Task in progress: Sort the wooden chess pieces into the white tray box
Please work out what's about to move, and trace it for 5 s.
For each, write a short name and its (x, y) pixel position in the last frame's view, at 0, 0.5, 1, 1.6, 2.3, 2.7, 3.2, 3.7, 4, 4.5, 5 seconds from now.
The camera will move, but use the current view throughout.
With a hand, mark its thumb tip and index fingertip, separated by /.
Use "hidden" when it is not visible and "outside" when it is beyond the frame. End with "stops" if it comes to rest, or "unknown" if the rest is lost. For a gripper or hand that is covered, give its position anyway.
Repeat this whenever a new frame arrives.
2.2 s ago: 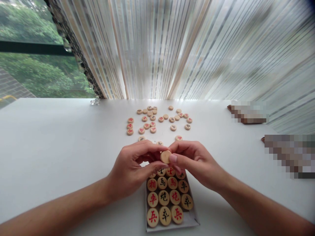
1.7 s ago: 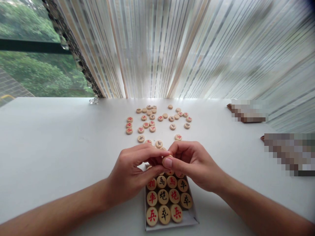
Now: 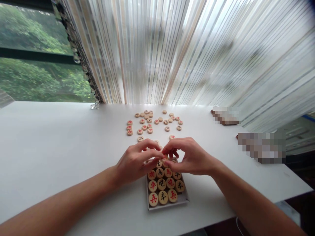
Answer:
wooden chess piece with red 兵: (165, 158) (188, 192) (183, 198) (182, 196) stops
left hand: (158, 156)/(163, 157) (150, 146)/(157, 147) stops
right hand: (165, 161)/(164, 157) (190, 199)/(189, 193) (190, 206)/(186, 204) (190, 201)/(183, 202) (184, 196)/(182, 202) (188, 196)/(182, 200) (190, 201)/(185, 204) (189, 199)/(181, 200) (189, 200)/(182, 201) (183, 180)/(173, 162) (183, 181)/(173, 164)

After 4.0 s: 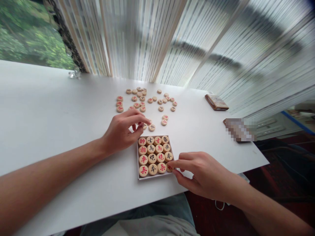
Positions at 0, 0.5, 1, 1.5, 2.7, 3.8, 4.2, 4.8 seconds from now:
left hand: (142, 124)/(150, 126) (143, 125)/(150, 126) (143, 125)/(150, 126) (143, 124)/(150, 126) (144, 124)/(151, 126) (144, 125)/(151, 127) (143, 123)/(150, 124) (104, 90)/(109, 88)
right hand: (176, 172)/(169, 173) (172, 155)/(164, 140) (172, 156)/(164, 142) (174, 157)/(166, 141) (174, 162)/(173, 162) (178, 177)/(169, 174) (183, 155)/(174, 156) (168, 99)/(165, 103)

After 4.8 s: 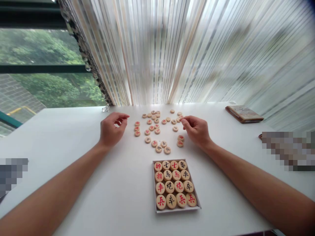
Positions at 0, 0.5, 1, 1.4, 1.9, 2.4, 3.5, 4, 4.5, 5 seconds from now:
wooden chess piece with black 卒: (158, 149) (158, 149) (158, 149) (158, 149) (158, 149) (159, 149) (160, 137) (168, 143) (176, 154) (177, 156)
left hand: (126, 119)/(129, 117) (144, 138)/(147, 136) (148, 143)/(151, 138) (149, 141)/(152, 138) (149, 142)/(152, 137) (149, 142)/(153, 138) (161, 139)/(160, 140) (170, 146)/(170, 146) (178, 159)/(178, 150) (181, 161)/(181, 151)
right hand: (181, 120)/(179, 123) (181, 122)/(179, 127) (180, 123)/(179, 128) (178, 127)/(176, 130) (171, 134)/(169, 135) (159, 152)/(160, 149) (161, 143)/(159, 135) (171, 147)/(168, 140) (178, 161)/(177, 152) (178, 161)/(178, 153)

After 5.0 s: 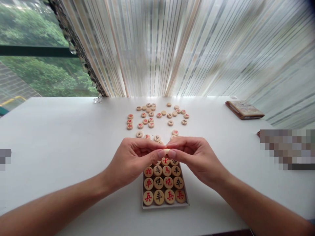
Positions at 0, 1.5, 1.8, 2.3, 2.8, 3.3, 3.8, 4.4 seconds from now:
wooden chess piece with black 卒: (166, 152) (166, 149) (166, 152) (170, 157) (170, 159) (170, 162) stops
left hand: (170, 158)/(171, 147) (171, 160)/(171, 143) (172, 166)/(170, 147) (168, 162)/(173, 156) (169, 164)/(173, 159) (170, 167)/(174, 160) (169, 168)/(174, 165) (170, 169)/(176, 164)
right hand: (167, 158)/(168, 149) (168, 160)/(166, 148) (166, 166)/(167, 151) (163, 168)/(168, 161) (161, 170)/(169, 164) (164, 173)/(169, 166) (162, 170)/(169, 167) (163, 168)/(169, 167)

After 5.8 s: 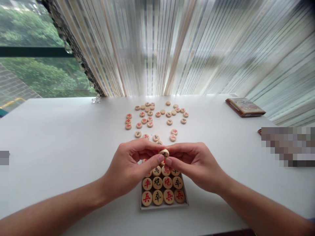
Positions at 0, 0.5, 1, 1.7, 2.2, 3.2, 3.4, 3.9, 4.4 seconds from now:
wooden chess piece with black 卒: (164, 154) (165, 153) (165, 151) (166, 156) (167, 161) (169, 162) (168, 162) (166, 156) (166, 160)
left hand: (166, 158)/(169, 151) (165, 157)/(166, 149) (163, 159)/(165, 147) (168, 166)/(171, 150) (166, 167)/(172, 157) (168, 169)/(172, 159) (169, 170)/(173, 157) (168, 161)/(169, 154) (159, 159)/(164, 158)
right hand: (163, 168)/(158, 155) (166, 160)/(161, 148) (165, 161)/(160, 147) (166, 151)/(165, 170) (159, 174)/(165, 169) (161, 177)/(170, 170) (164, 167)/(169, 170) (165, 163)/(165, 161) (165, 169)/(162, 156)

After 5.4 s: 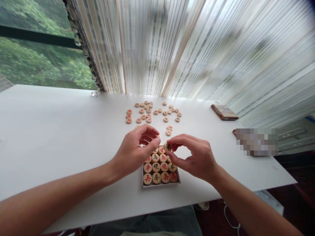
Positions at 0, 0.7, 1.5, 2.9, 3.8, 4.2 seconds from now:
wooden chess piece with black 卒: (168, 146) (177, 178) (174, 178) (178, 175) (178, 175) (177, 168)
white tray box of chess pieces: (160, 166) (160, 166) (160, 166) (160, 166) (161, 163) (161, 159)
left hand: (162, 142)/(159, 138) (159, 139)/(158, 138) (159, 139)/(159, 136) (143, 201)/(146, 143) (147, 186)/(149, 142) (147, 181)/(150, 139)
right hand: (168, 151)/(166, 146) (180, 181)/(174, 175) (180, 181)/(174, 180) (169, 146)/(156, 139) (174, 160)/(164, 134) (179, 182)/(161, 139)

